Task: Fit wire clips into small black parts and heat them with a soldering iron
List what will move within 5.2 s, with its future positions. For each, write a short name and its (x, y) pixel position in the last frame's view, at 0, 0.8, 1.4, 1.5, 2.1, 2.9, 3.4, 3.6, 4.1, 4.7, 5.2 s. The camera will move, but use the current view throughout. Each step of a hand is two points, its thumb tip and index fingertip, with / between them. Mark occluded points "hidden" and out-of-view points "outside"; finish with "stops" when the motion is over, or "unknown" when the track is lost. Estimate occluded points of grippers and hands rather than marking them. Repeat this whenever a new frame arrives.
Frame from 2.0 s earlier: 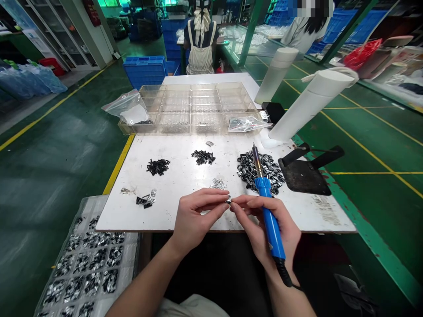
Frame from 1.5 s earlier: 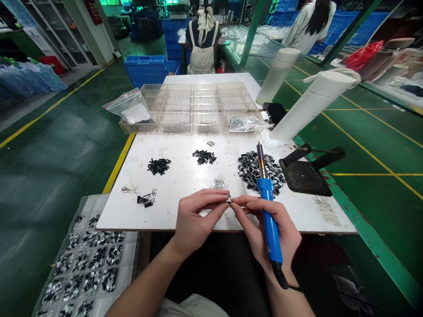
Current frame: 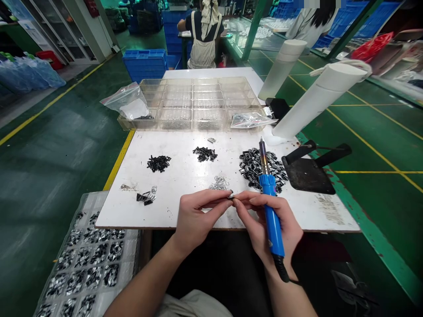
blue soldering iron: (271, 205) (270, 206) (269, 205) (270, 205) (258, 178) (242, 156) (242, 187) (244, 195) (266, 210) (276, 216) (274, 211)
small black part with wire clip: (231, 197) (231, 197) (231, 198) (231, 198) (229, 180) hidden hidden hidden (226, 207) (231, 213) (231, 210)
tiny black insert piece: hidden hidden hidden hidden hidden hidden (144, 164) (180, 180) (222, 207) (228, 212) (229, 210)
left hand: (231, 201)/(235, 195) (229, 201)/(234, 196) (229, 201)/(235, 197) (229, 201)/(235, 197) (205, 201)/(210, 199) (142, 169)/(150, 158) (140, 164)/(147, 156) (175, 180)/(176, 166) (221, 206)/(228, 192) (231, 209)/(227, 195) (229, 211)/(228, 196)
right hand: (237, 202)/(250, 203) (236, 204)/(247, 206) (236, 206)/(245, 209) (235, 206)/(246, 210) (234, 183)/(237, 184) (230, 165)/(228, 168) (221, 197)/(223, 206) (214, 204)/(225, 216) (234, 214)/(245, 223) (238, 221)/(252, 232) (236, 216)/(255, 224)

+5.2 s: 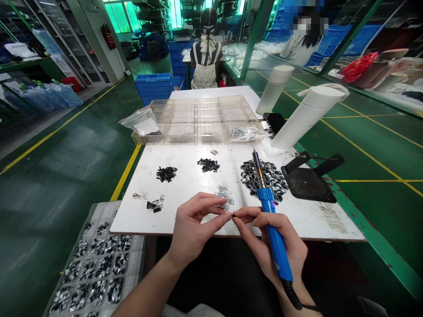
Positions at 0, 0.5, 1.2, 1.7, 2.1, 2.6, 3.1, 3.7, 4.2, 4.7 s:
blue soldering iron: (270, 216) (272, 212) (267, 212) (263, 213) (267, 212) (268, 215) (263, 212) (292, 217) (297, 231) (303, 248)
left hand: (231, 216)/(229, 202) (230, 213)/(234, 203) (230, 211)/(236, 207) (232, 214)/(229, 203) (232, 212)/(230, 210) (230, 212)/(233, 210) (231, 214)/(231, 211) (232, 215)/(233, 204) stops
right hand: (238, 221)/(254, 228) (239, 214)/(257, 222) (236, 211)/(252, 217) (239, 220)/(248, 223) (240, 217)/(246, 222) (237, 218)/(245, 221) (236, 217)/(241, 218) (272, 206)/(266, 193) unknown

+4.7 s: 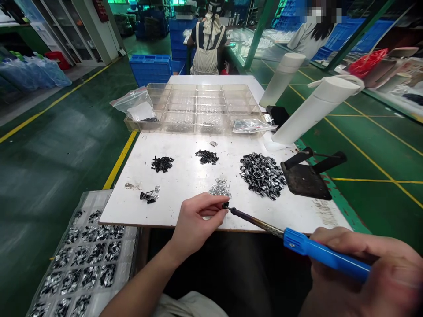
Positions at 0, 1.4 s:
right hand: (366, 252)/(337, 244) (381, 261)/(334, 245)

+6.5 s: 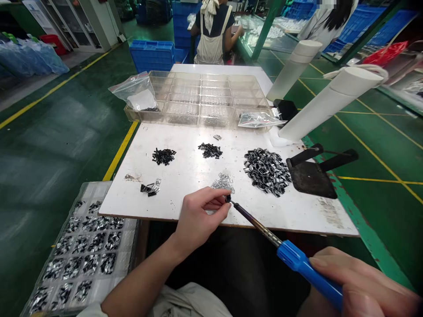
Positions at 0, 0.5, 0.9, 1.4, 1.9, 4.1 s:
blue soldering iron: hidden hidden hidden (353, 220) (348, 218) (364, 233)
small black part with wire clip: (228, 198) (228, 198) (227, 197) (253, 200) (271, 182) hidden
left hand: (230, 204)/(234, 194) (230, 204)/(234, 195) (230, 204)/(233, 193) (254, 204)/(258, 197) (272, 188)/(280, 171) (199, 217)/(210, 218)

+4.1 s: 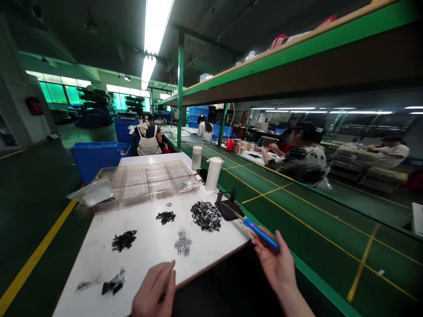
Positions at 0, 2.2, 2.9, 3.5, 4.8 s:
blue soldering iron: (255, 230) (241, 226) stops
left hand: (171, 273)/(179, 268) (128, 276)/(116, 270) (123, 271)/(122, 274) (124, 276)/(125, 281) (122, 272)/(123, 278)

